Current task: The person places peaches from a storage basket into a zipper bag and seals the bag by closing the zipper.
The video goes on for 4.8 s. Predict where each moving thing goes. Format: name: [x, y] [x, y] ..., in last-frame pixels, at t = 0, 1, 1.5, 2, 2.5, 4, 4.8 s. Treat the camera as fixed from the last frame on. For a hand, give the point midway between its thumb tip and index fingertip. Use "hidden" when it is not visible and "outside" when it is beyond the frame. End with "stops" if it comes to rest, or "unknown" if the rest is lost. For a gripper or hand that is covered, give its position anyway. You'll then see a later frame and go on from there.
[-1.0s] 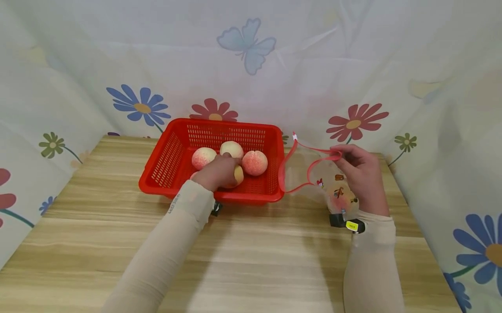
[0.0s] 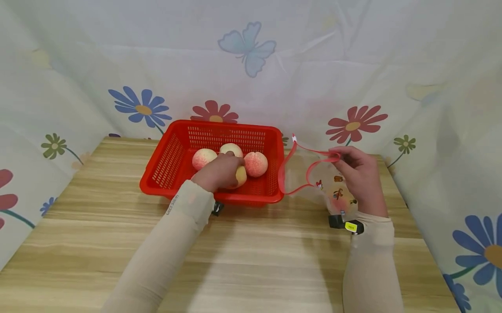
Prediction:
pale yellow peach: [235, 177] [243, 172] [254, 174] [262, 176] [272, 176] [299, 177] [305, 194]
left hand: [238, 175] [245, 172] [254, 173] [261, 174] [271, 172] [286, 163] [273, 170]
right hand: [324, 153] [324, 154] [324, 154] [323, 154] [323, 153] [314, 156] [316, 155]

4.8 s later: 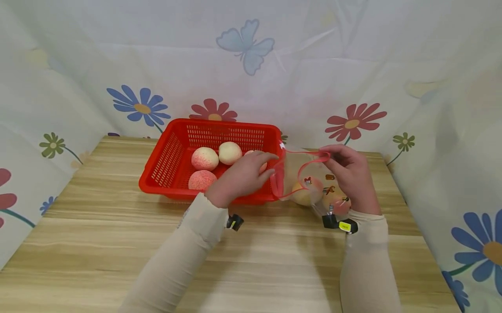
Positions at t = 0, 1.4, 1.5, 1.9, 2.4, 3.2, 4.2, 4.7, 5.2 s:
clear zipper bag with red seal: [312, 180] [337, 179] [337, 178] [338, 176] [352, 172] [339, 179] [346, 181] [340, 182] [324, 181]
pale yellow peach: [304, 192] [317, 185] [318, 182] [325, 176] [346, 182] [337, 182] [353, 182] [351, 183] [343, 181]
left hand: [272, 169] [313, 162] [316, 160] [316, 164] [325, 165] [301, 158] [303, 189] [296, 186] [284, 188]
right hand: [315, 154] [365, 138] [366, 138] [372, 136] [384, 120] [354, 160] [360, 156] [332, 150] [331, 147]

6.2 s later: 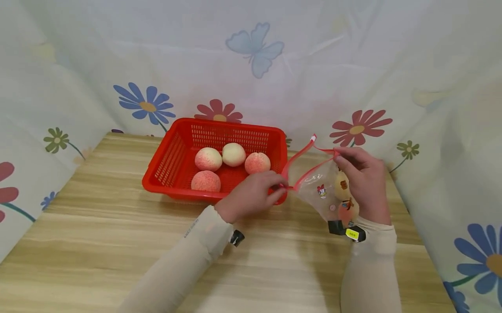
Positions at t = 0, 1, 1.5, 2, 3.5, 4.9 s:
pink peach: [206, 183] [206, 183] [206, 183] [206, 183] [211, 182] [220, 175]
left hand: [281, 191] [243, 180] [226, 174] [218, 174] [216, 182] [222, 173]

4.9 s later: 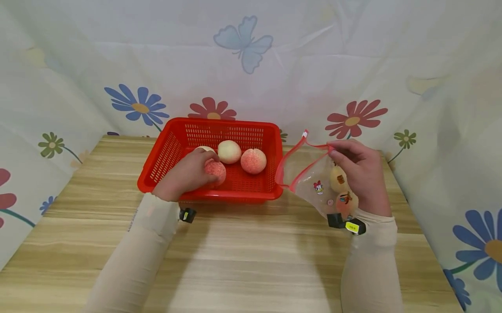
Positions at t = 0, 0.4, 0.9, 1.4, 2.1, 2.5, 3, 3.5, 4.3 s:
pink peach: [213, 173] [217, 173] [228, 173] [236, 173] [250, 174] [257, 173] [267, 172] [279, 176] [293, 180]
left hand: [217, 171] [220, 172] [229, 170] [237, 171] [251, 172] [258, 171] [266, 170] [279, 174] [287, 176]

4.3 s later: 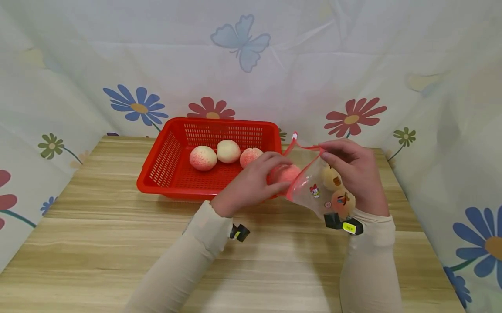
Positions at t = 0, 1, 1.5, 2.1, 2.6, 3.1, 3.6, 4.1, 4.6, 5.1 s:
pink peach: [292, 179] [323, 189] [323, 189] [318, 187] [315, 189] [311, 194] stops
left hand: [285, 174] [269, 168] [276, 171] [276, 162] [279, 171] [286, 202] [282, 198] [263, 176] [246, 160] [232, 149]
right hand: [315, 150] [315, 151] [321, 150] [332, 146] [316, 150] [319, 149] [320, 152] stops

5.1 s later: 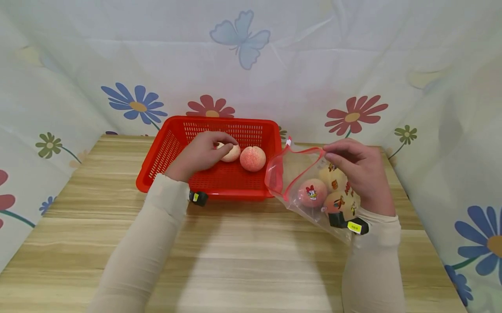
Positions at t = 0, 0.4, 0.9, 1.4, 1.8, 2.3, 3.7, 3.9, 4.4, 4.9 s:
cream and pink peach: [203, 157] [203, 157] [203, 157] [203, 157] [203, 157] [202, 157] [204, 149] [205, 147] [210, 145] [215, 148]
left hand: [232, 148] [222, 139] [216, 132] [210, 133] [211, 141] [213, 152] [211, 146] [212, 145] [217, 142] [221, 145]

